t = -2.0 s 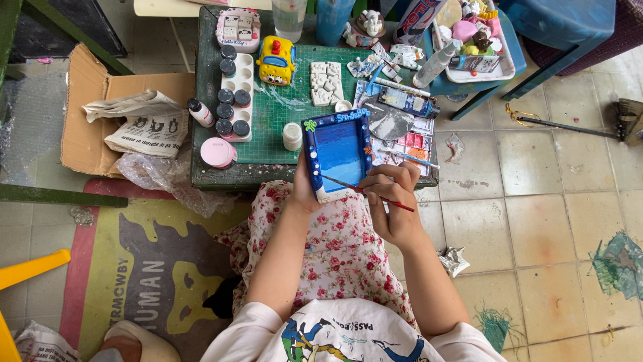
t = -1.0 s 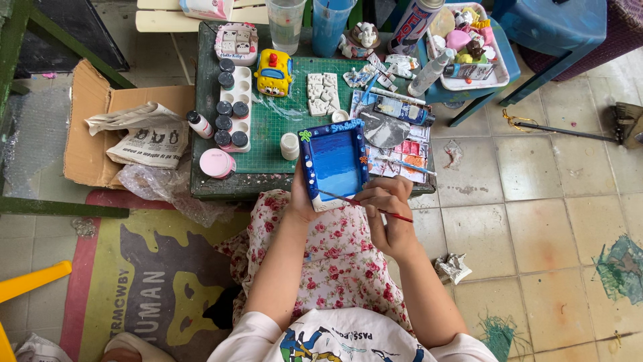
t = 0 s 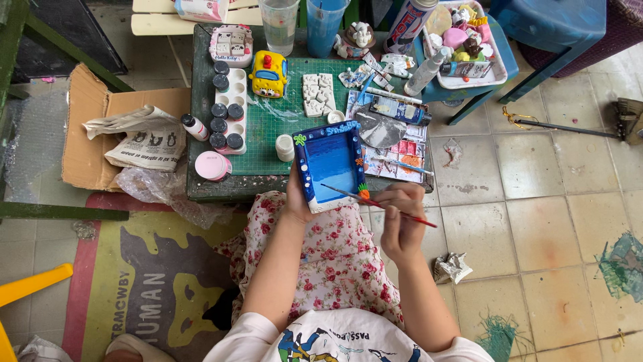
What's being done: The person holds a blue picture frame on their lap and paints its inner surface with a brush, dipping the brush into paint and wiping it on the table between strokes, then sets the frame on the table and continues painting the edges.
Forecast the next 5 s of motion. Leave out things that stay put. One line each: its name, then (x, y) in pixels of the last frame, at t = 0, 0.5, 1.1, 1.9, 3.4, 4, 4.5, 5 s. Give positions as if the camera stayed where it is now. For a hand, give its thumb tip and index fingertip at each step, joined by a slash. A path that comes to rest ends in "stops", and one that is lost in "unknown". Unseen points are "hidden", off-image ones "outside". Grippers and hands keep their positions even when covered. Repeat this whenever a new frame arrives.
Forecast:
blue picture frame: (331, 166) (316, 150) (307, 135) (268, 122) (264, 120) (269, 123) (272, 124) (301, 132)
red-handled paintbrush: (378, 204) (447, 128) outside hidden (379, 49) (377, 59) (363, 59) (415, 60)
left hand: (297, 151)/(338, 143) (282, 139)/(320, 126) (272, 131)/(302, 119) (234, 123)/(270, 96) (229, 122)/(260, 91) (235, 126)/(270, 99) (237, 128)/(273, 101) (268, 124)/(310, 110)
right hand: (388, 202)/(389, 204) (471, 144)/(465, 138) outside outside (378, 47)/(385, 47) (385, 46)/(389, 52) (370, 49)/(377, 48) (443, 67)/(438, 70)

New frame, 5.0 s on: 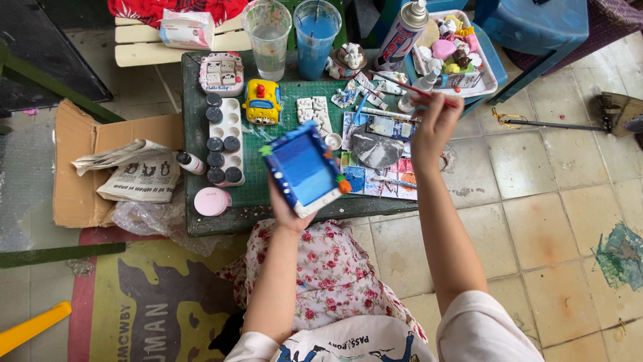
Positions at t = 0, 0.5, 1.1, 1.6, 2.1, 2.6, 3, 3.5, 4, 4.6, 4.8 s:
blue picture frame: (303, 169) (300, 197) (229, 206) (232, 207) (237, 208) (258, 199) (255, 203) (248, 207) (270, 193) (287, 189) (287, 189)
red-handled paintbrush: (412, 89) (415, 179) (296, 176) (339, 171) (401, 187) (372, 169) (322, 156) (319, 152) (342, 154) (371, 187) (361, 189)
small white paint jar: hidden hidden (287, 176) (287, 176) (287, 176) (287, 176) (287, 176) (287, 176) (315, 180) (336, 217) (328, 223)
left hand: (269, 163)/(311, 146) (262, 192)/(309, 172) (195, 226)/(219, 184) (194, 226)/(215, 183) (203, 226)/(232, 185) (221, 198)/(257, 176) (218, 203)/(254, 180) (210, 209)/(246, 183) (233, 185)/(271, 171) (265, 219)/(260, 188) (311, 197)/(338, 201)
right hand: (440, 96)/(435, 98) (439, 179)/(438, 178) (295, 179)/(295, 174) (359, 168)/(357, 170) (432, 195)/(430, 193) (390, 181)/(382, 173) (332, 176)/(329, 169) (287, 187)/(303, 167) (310, 189)/(322, 171) (328, 228)/(358, 218) (328, 239)/(346, 211)

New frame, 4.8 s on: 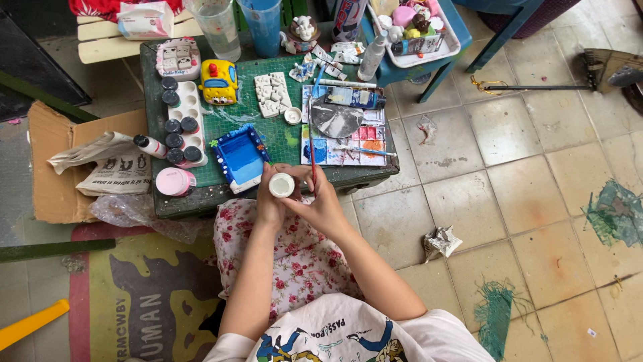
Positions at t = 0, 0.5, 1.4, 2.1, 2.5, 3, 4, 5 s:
red-handled paintbrush: (311, 149) (397, 130) (352, 177) (295, 179) (284, 176) (290, 170) (343, 181) (433, 145)
blue-handled paintbrush: (367, 151) (366, 153) (320, 178) (302, 178) (298, 177) (295, 179) (306, 177) (366, 154)
small white paint jar: (282, 185) (288, 171) (292, 171) (288, 174) (288, 175) (287, 175) (285, 174) (280, 171)
left hand: (264, 161)/(293, 164) (276, 152)/(295, 159) (270, 155)/(290, 158) (268, 155)/(290, 160) (270, 158)/(290, 162) (269, 157)/(290, 161) (266, 156)/(288, 162) (261, 157)/(283, 160)
right hand: (284, 200)/(299, 172) (381, 156)/(392, 151) (341, 189)/(352, 186) (315, 193)/(320, 185) (305, 188)/(310, 181) (304, 187)/(314, 186) (324, 184)/(331, 185) (395, 169)/(410, 184)

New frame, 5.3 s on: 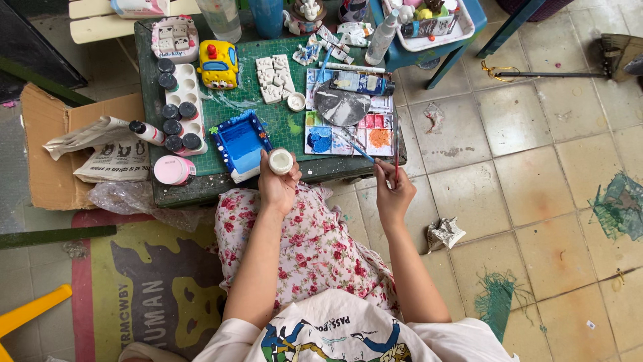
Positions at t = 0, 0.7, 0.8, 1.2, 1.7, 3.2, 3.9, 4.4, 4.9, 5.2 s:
red-handled paintbrush: (396, 151) (381, 143) (378, 142) (424, 140) (369, 157) (438, 139) (436, 125) (401, 126) (387, 130) (293, 73)
blue-handled paintbrush: (360, 151) (362, 146) (362, 149) (369, 150) (362, 154) (394, 143) (393, 126) (384, 126) stops
small white paint jar: (280, 161) (282, 162) (281, 162) (280, 162) (281, 163) (278, 165) (277, 165) (278, 165) (276, 165) (262, 161)
left hand: (260, 146)/(284, 148) (261, 148)/(284, 150) (262, 148)/(285, 151) (262, 148)/(285, 151) (262, 149)/(284, 152) (259, 149)/(284, 152) (259, 149)/(283, 152) (259, 149)/(283, 153) (258, 150)/(278, 151) (242, 156)/(257, 148)
right hand: (378, 166)/(383, 173) (380, 163)/(383, 161) (380, 162)/(382, 159) (393, 166)/(413, 178) (376, 169)/(381, 165) (412, 160)/(422, 176) (408, 142)/(416, 157) (393, 143)/(402, 158) (364, 166)/(373, 170) (295, 124)/(308, 97)

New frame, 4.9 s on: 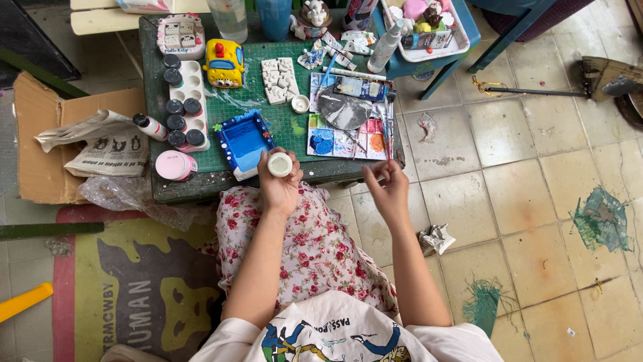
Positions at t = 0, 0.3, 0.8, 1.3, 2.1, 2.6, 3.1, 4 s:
red-handled paintbrush: (389, 136) (300, 77) (289, 63) (283, 94) (286, 152) (347, 126) (383, 136) (351, 118)
small white paint jar: (279, 165) (266, 160) (251, 163) (257, 154) (293, 175) (319, 208) (346, 214) (357, 187)
white jar lid: (300, 104) (300, 104) (295, 104) (283, 144) (306, 171) (337, 202) (367, 200) (366, 174)
left hand: (262, 150)/(282, 151) (247, 155)/(262, 147) (228, 153)/(244, 148) (226, 153)/(240, 145) (273, 162)/(286, 167) (322, 201)/(310, 192) (351, 214)/(331, 201) (371, 208)/(365, 195)
right hand: (366, 169)/(373, 173) (298, 126)/(313, 100) (288, 103)/(298, 87) (283, 159)/(289, 130) (309, 185)/(311, 160) (342, 162)/(325, 159) (380, 179)/(372, 179) (368, 149)/(354, 158)

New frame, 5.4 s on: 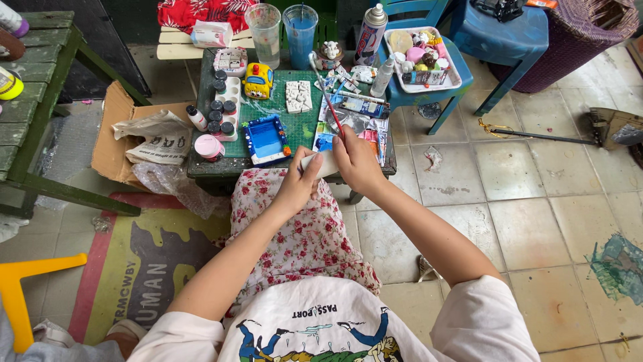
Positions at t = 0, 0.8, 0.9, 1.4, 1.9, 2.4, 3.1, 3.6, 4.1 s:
blue picture frame: (266, 140) (266, 140) (266, 140) (266, 140) (266, 140) (264, 135) (269, 132) (282, 150) (274, 145)
red-handled paintbrush: (328, 101) (368, 142) (373, 152) (361, 172) (314, 139) (291, 118) (315, 129) (374, 147) (358, 150)
small white paint jar: (320, 165) (298, 162) (282, 137) (272, 90) stops
white jar lid: (335, 161) (301, 148) (284, 124) (272, 85) stops
left hand: (321, 160)/(317, 161) (291, 160)/(307, 156) (284, 134)/(290, 127) (289, 93)/(269, 72) (237, 152)/(233, 146) (238, 125)/(243, 142) (217, 139)/(241, 134) (246, 136)/(285, 121) (239, 130)/(273, 114)
right hand: (336, 140)/(338, 144) (366, 156)/(347, 177) (362, 173)/(342, 190) (345, 189)/(330, 204) (299, 157)/(301, 147) (278, 136)/(290, 140) (292, 148)/(307, 158) (374, 169)/(365, 185) (365, 159)/(365, 155)

